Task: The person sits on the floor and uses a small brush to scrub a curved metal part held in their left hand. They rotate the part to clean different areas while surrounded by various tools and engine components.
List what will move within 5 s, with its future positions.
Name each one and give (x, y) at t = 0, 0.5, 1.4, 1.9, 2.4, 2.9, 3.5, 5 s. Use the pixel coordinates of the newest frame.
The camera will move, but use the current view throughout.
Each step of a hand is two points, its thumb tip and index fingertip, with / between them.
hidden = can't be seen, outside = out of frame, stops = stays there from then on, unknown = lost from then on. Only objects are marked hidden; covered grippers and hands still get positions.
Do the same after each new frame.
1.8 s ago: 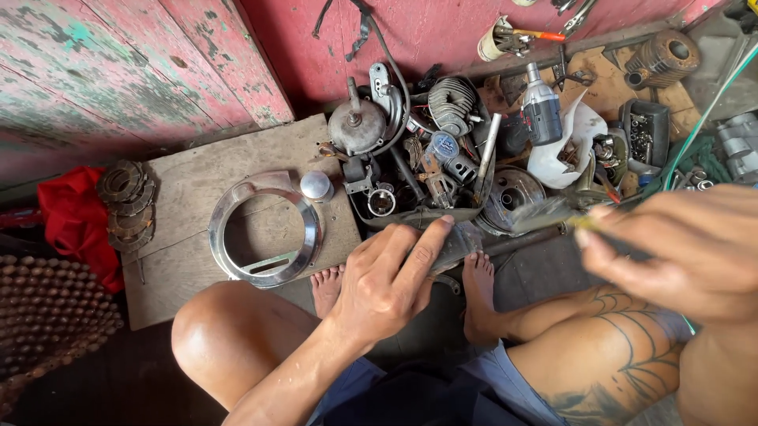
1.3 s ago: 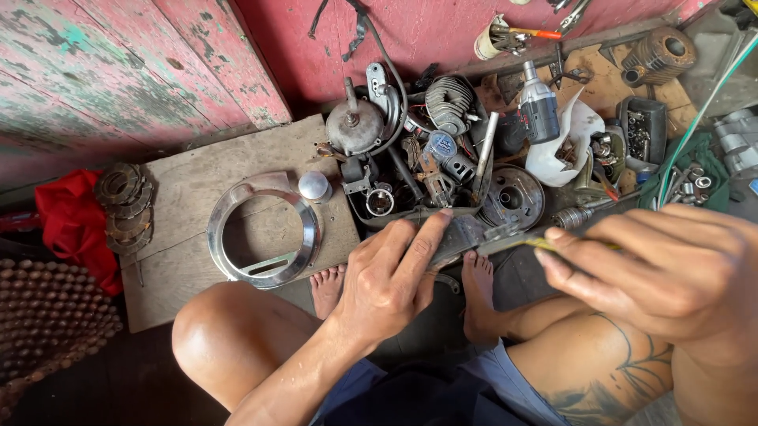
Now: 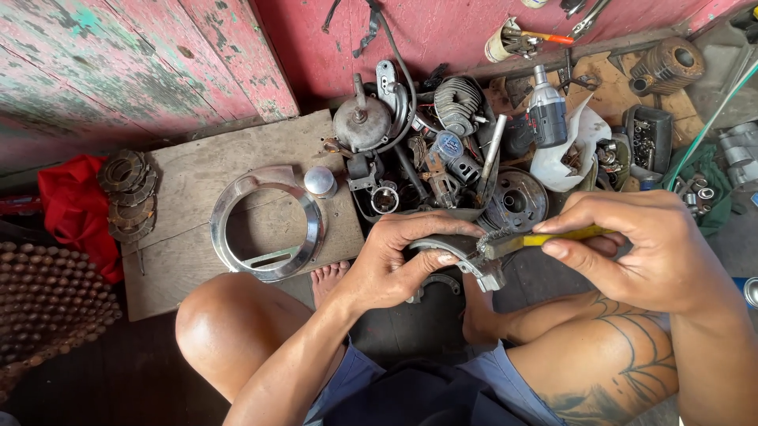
yellow-handled wire brush: (547, 239) (537, 239) (532, 245) (516, 244) (520, 245) (511, 248) (548, 233) (518, 256)
curved grey metal brake shoe: (459, 253) (447, 246) (443, 247) (452, 249) (455, 248) stops
left hand: (453, 257)/(479, 232) (445, 243)/(448, 229) (439, 247)/(443, 233) (447, 244)/(452, 234) (451, 246)/(455, 232) (451, 250)/(458, 237) (450, 248)/(454, 234) (459, 248)/(466, 233)
right hand: (546, 247)/(540, 230) (537, 247)/(534, 234) (531, 254)/(535, 243) (521, 252)/(519, 237) (524, 252)/(523, 237) (517, 256)/(519, 239) (552, 242)/(553, 231) (527, 266)/(533, 249)

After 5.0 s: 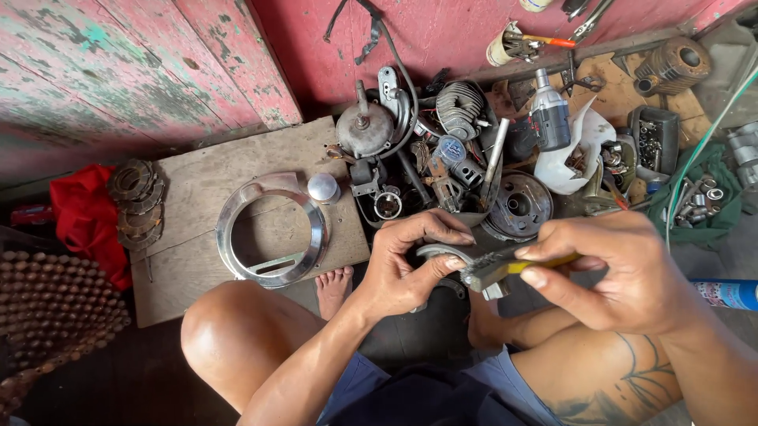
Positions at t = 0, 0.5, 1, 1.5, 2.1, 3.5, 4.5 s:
yellow-handled wire brush: (521, 266) (561, 243) (512, 268) (561, 236) (541, 251) (531, 257) (565, 219)
curved grey metal brake shoe: (462, 260) (443, 247) (461, 265) stops
left hand: (461, 259)/(469, 243) (432, 245)/(436, 231) (456, 266)/(465, 248) (452, 269)/(455, 250) (457, 265)/(455, 245) (459, 265)/(459, 245) (448, 270)/(450, 248)
right hand: (531, 276)/(536, 259) (562, 250)/(564, 238) (518, 275)/(524, 260) (563, 241)/(567, 230) (546, 256)/(550, 245) (533, 261)/(543, 254) (566, 225)/(577, 228)

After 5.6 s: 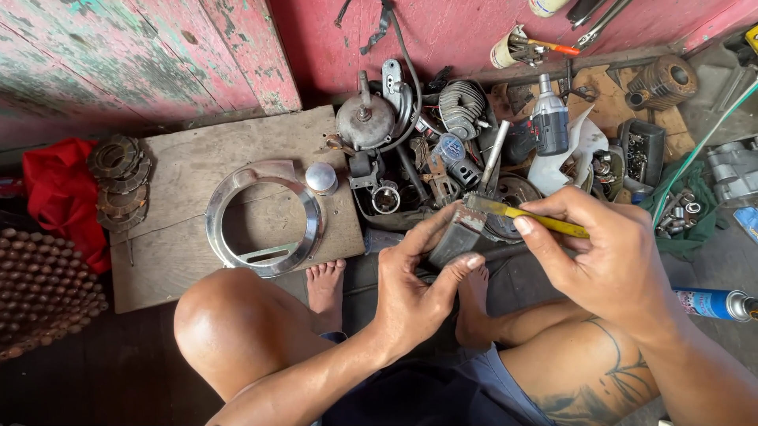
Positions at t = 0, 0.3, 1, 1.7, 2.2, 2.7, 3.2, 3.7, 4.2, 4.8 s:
yellow-handled wire brush: (528, 217) (545, 213) (506, 249) (526, 233) (520, 235) (503, 250) (512, 239) (517, 230) (511, 240) (518, 222)
right hand: (523, 225)/(529, 215) (544, 220)/(551, 210) (508, 253)/(514, 248) (525, 242)/(533, 235) (521, 243)/(528, 235) (506, 257)/(517, 253) (514, 248)/(527, 239) (526, 237)/(533, 233) (512, 249)/(526, 246) (527, 234)/(538, 230)

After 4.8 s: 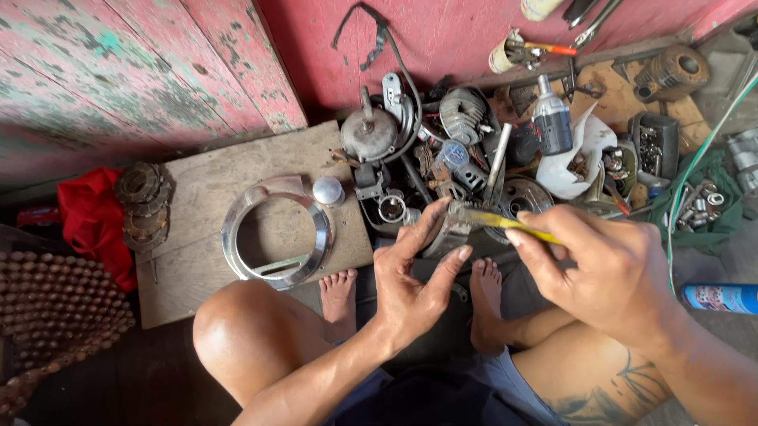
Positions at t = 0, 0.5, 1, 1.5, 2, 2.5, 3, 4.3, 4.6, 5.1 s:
yellow-handled wire brush: (509, 224) (505, 239) (500, 245) (512, 229) (498, 247) (505, 240) (515, 232) (498, 252) (519, 226) (515, 236)
right hand: (519, 235)/(530, 230) (505, 249)/(519, 243) (501, 256)/(522, 250) (522, 236)/(534, 230) (502, 257)/(521, 257) (508, 252)/(527, 247) (517, 240)/(534, 236) (500, 263)/(516, 257) (527, 238)/(540, 232) (513, 246)/(530, 242)

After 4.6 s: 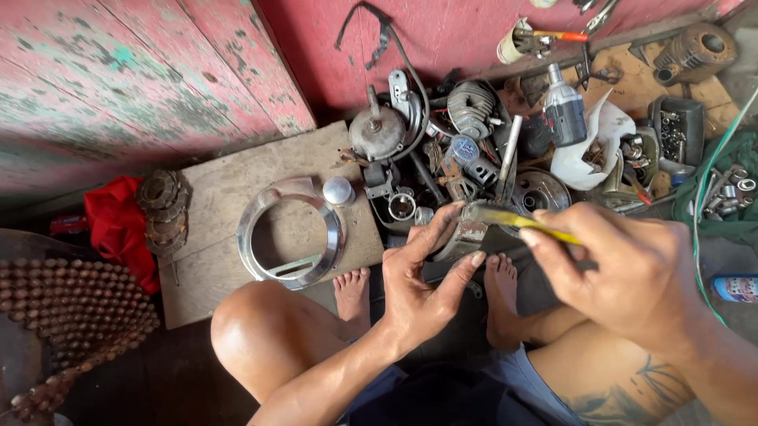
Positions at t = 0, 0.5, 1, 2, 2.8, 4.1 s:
yellow-handled wire brush: (525, 224) (520, 234) (542, 192) (546, 218) (521, 245) (537, 246)
curved grey metal brake shoe: (461, 237) (458, 233) (451, 231) (490, 245) (447, 229) (444, 227)
left hand: (479, 256)/(455, 205) (476, 252)/(452, 201) (469, 244)/(452, 196) (450, 219)/(461, 216) (479, 249)/(458, 210) (456, 237)/(436, 209)
right hand: (533, 235)/(547, 228) (519, 243)/(537, 239) (542, 199)/(563, 198) (535, 241)/(525, 212) (536, 258)/(533, 241) (552, 255)/(533, 236)

